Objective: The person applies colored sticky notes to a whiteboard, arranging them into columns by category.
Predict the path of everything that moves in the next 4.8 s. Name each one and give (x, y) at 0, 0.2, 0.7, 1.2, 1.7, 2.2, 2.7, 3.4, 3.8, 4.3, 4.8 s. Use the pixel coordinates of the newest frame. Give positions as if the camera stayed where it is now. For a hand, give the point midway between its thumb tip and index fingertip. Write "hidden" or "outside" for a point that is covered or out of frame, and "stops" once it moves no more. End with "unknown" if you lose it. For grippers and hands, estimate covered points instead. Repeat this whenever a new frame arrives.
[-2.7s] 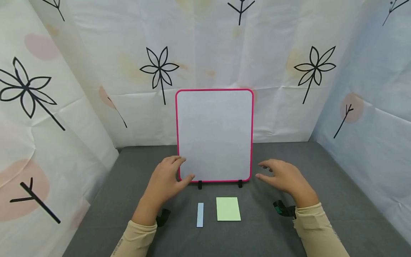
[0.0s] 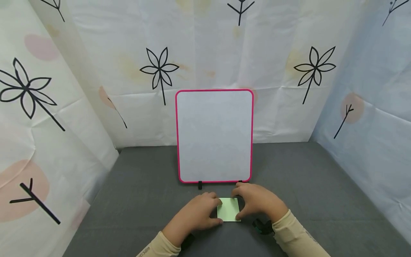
left hand: (221, 217) (220, 217) (219, 218) (219, 217) (219, 217) (219, 215) (218, 215) (217, 214) (221, 207) (223, 209) (225, 213)

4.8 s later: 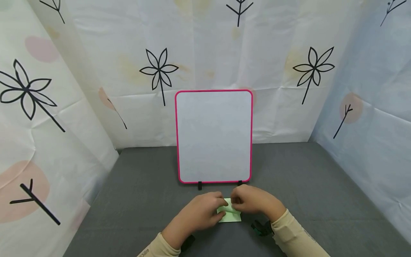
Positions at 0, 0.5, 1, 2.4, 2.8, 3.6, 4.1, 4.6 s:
left hand: (225, 213) (225, 219) (223, 223) (219, 227) (219, 225) stops
right hand: (235, 208) (234, 208) (234, 207) (236, 205) (236, 204) (236, 202) stops

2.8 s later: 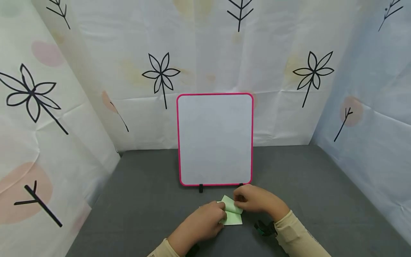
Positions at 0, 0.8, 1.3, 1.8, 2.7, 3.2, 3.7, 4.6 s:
light green square sticky note: (231, 204) (231, 203) (231, 201) (231, 201) (232, 199) (232, 199) stops
right hand: (237, 206) (237, 205) (238, 204) (239, 202) (238, 202) (238, 200) (239, 199) (242, 196)

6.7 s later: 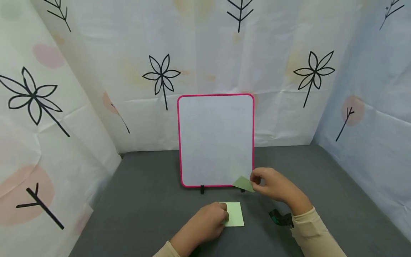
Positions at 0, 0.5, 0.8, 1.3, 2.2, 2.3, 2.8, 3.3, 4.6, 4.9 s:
light green square sticky note: (244, 184) (243, 164) (240, 148) (238, 126) (237, 125) (237, 125) (236, 127) (237, 130) stops
left hand: (221, 226) (217, 226) (218, 226) (218, 226) (220, 224) (220, 225) (223, 229) (230, 206) (230, 135) (228, 136)
right hand: (253, 186) (253, 169) (251, 152) (248, 131) (246, 130) (246, 130) (244, 135) (243, 140) (239, 143) (239, 143)

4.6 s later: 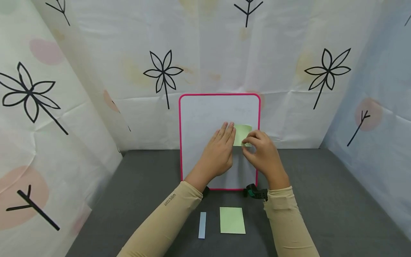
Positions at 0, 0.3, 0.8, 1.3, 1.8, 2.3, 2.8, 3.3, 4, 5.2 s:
right hand: (243, 146) (243, 146) (241, 143) (236, 138) (235, 139) (234, 139) (237, 139) (243, 139) (249, 138) (246, 140)

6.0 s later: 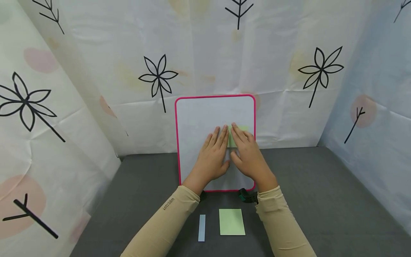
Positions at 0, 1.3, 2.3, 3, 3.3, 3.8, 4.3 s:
left hand: (228, 148) (228, 147) (228, 148) (227, 152) (226, 160) (218, 171) (217, 187)
right hand: (232, 139) (250, 136) (243, 140) (241, 141) (233, 144) (224, 153) (227, 179)

